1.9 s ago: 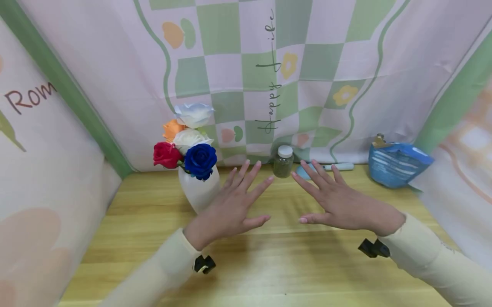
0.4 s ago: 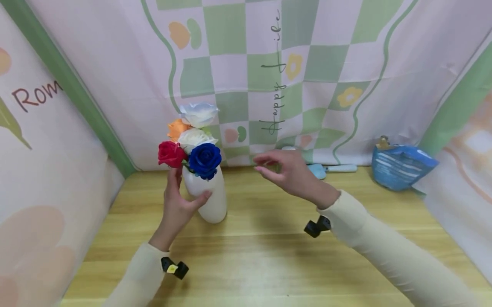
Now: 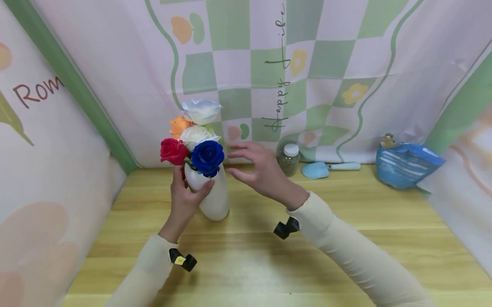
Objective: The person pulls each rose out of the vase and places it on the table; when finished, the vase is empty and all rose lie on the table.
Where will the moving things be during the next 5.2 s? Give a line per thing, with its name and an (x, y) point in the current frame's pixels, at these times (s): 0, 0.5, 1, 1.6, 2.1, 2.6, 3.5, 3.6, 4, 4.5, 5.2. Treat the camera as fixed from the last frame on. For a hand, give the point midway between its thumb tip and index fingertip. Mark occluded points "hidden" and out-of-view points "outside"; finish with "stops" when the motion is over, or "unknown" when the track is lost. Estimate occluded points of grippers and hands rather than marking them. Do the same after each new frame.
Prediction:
dark blue rose: (208, 158) (208, 158) (208, 157) (210, 148) (216, 138) (222, 131) (257, 118) (265, 116) (287, 116) (302, 125) (307, 142)
right hand: (238, 164) (224, 165) (221, 160) (221, 155) (225, 146) (228, 139) (255, 126) (261, 124) (280, 123) (296, 128) (301, 143)

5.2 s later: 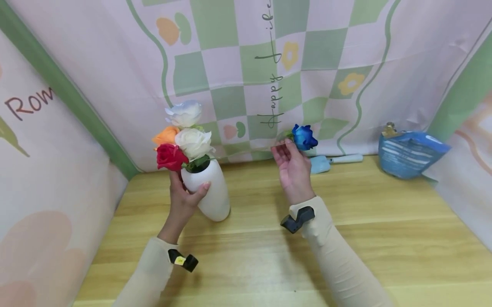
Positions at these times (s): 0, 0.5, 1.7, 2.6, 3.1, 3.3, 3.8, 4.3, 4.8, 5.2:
dark blue rose: (304, 137) (304, 143) (264, 174) (260, 200) (261, 200) (260, 200) (260, 199) (255, 200) stops
right hand: (297, 139) (299, 143) (280, 189) (275, 210) (275, 210) (275, 209) (280, 208) (293, 194) (278, 168) (253, 160)

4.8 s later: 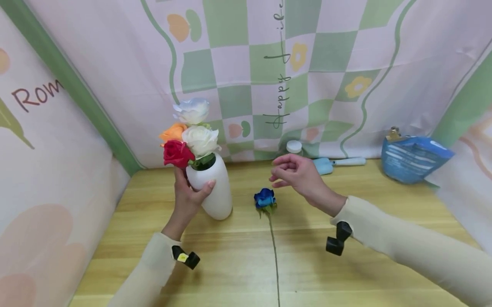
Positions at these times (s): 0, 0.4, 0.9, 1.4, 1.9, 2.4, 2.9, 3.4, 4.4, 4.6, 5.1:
cream white rose with leaves: (201, 141) (201, 141) (201, 141) (200, 140) (201, 141) (204, 139) (211, 134) (224, 127) (251, 115) (261, 112) (287, 110)
right hand: (283, 168) (259, 160) (229, 149) (212, 150) (215, 151) (217, 147) (222, 140) (228, 135) (249, 125) (257, 121) (278, 117)

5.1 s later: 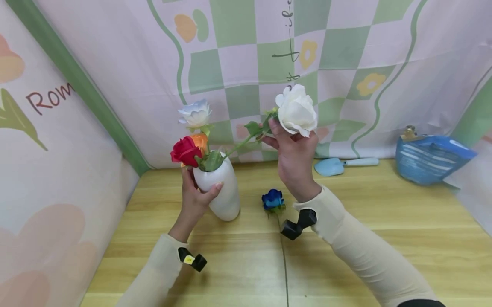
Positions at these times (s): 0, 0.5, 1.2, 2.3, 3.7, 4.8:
cream white rose with leaves: (296, 110) (310, 119) (331, 122) (345, 140) (299, 180) (290, 192)
right hand: (287, 117) (298, 119) (316, 122) (331, 138) (308, 193) (302, 211)

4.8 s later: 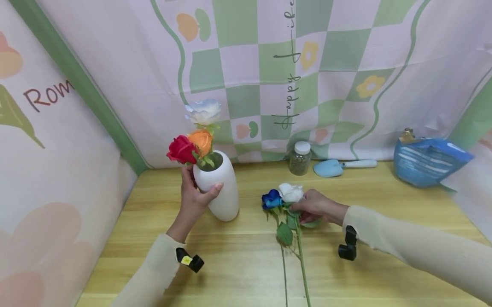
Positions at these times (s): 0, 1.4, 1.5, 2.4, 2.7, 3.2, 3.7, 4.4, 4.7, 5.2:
pale blue-white rose: (203, 111) (203, 111) (203, 111) (203, 111) (203, 111) (199, 111) (205, 108) (214, 104) (215, 105) (240, 111)
right hand: (302, 211) (310, 186) (306, 181) (230, 137) (223, 130) (218, 130) (219, 128) (222, 126) (223, 126) (240, 128)

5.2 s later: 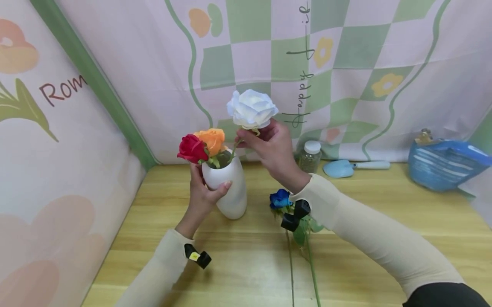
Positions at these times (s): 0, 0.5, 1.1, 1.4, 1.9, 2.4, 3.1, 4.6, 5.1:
pale blue-white rose: (251, 109) (276, 103) (310, 108) (315, 109) (329, 107) (336, 106) (348, 109) (362, 115) (370, 123)
right hand: (251, 126) (269, 121) (292, 121) (297, 118) (310, 113) (317, 112) (329, 115) (344, 119) (352, 127)

